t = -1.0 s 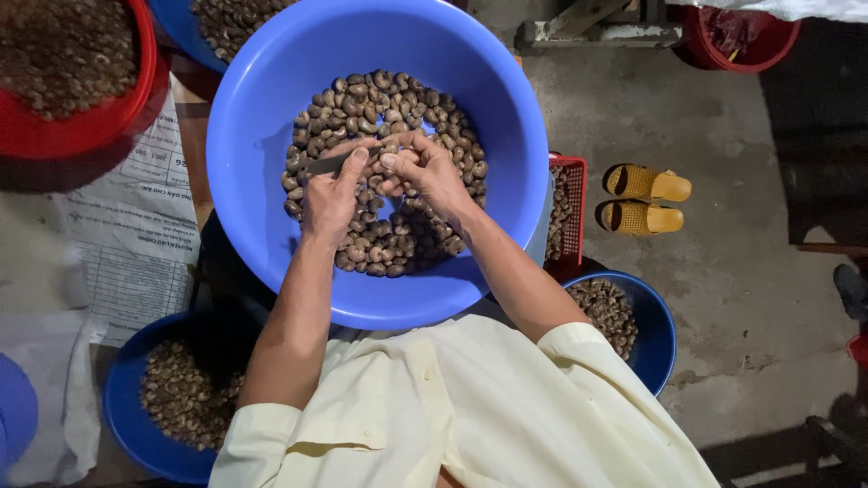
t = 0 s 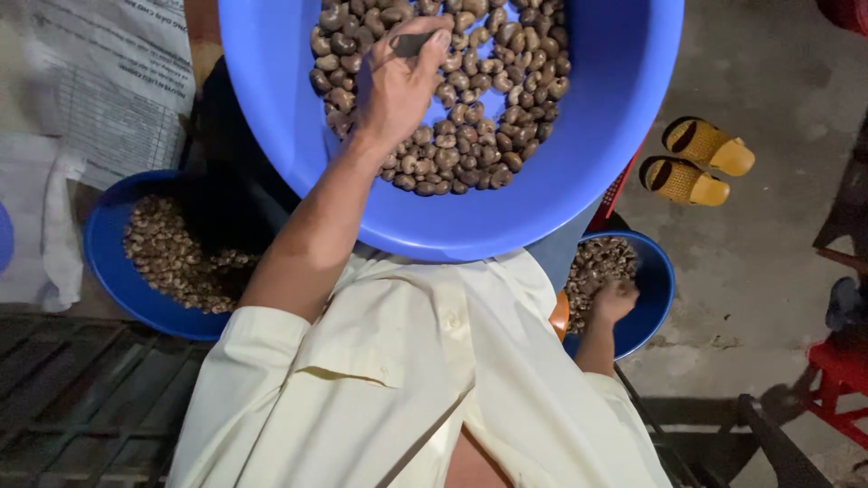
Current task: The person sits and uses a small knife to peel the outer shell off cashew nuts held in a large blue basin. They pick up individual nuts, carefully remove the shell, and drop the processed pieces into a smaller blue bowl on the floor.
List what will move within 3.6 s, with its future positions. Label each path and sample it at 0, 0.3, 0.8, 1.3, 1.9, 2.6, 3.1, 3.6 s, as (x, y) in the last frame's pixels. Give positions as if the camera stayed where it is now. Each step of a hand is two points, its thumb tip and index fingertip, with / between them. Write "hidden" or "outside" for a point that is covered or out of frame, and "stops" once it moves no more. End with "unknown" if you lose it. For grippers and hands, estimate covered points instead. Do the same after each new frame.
small dark knife: (411, 43) (401, 36) (385, 29) (394, 35) (398, 39) (398, 38) (390, 34) (390, 32)
brown cashew nut: hidden hidden hidden (435, 71) (462, 37) (464, 42) (463, 30) hidden
left hand: (438, 38)/(449, 25) (429, 29)/(437, 7) (414, 19)/outside (425, 22)/(437, 6) (445, 33)/(463, 24) (446, 38)/(462, 28) (446, 18)/(465, 8) (438, 19)/(447, 9)
right hand: (611, 272)/(621, 279) (692, 158)/(702, 147) (387, 171)/(380, 164) (433, 92)/(436, 66) (454, 44)/(456, 6) (465, 60)/(464, 13) (475, 37)/(460, 12) (614, 87)/(626, 58)

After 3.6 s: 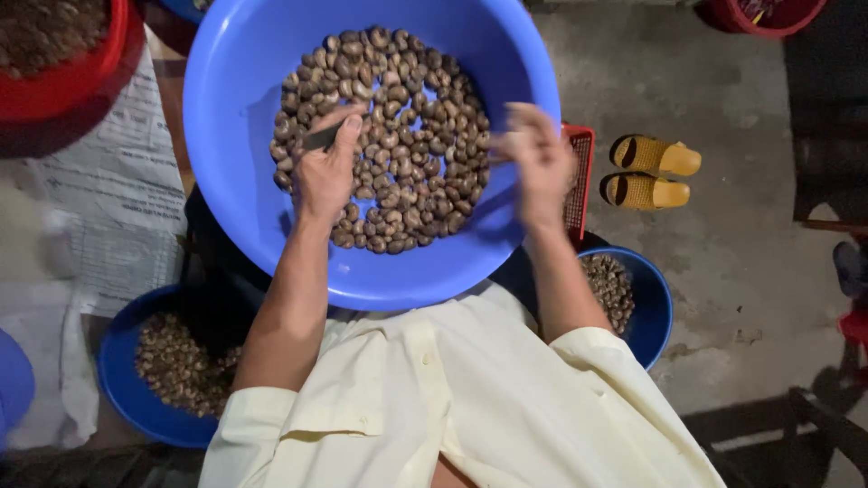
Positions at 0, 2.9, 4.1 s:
left hand: (357, 119)/(364, 110) (376, 137)/(377, 123) (341, 115)/(347, 105)
right hand: (511, 135)/(515, 111) outside (361, 220)/(358, 216)

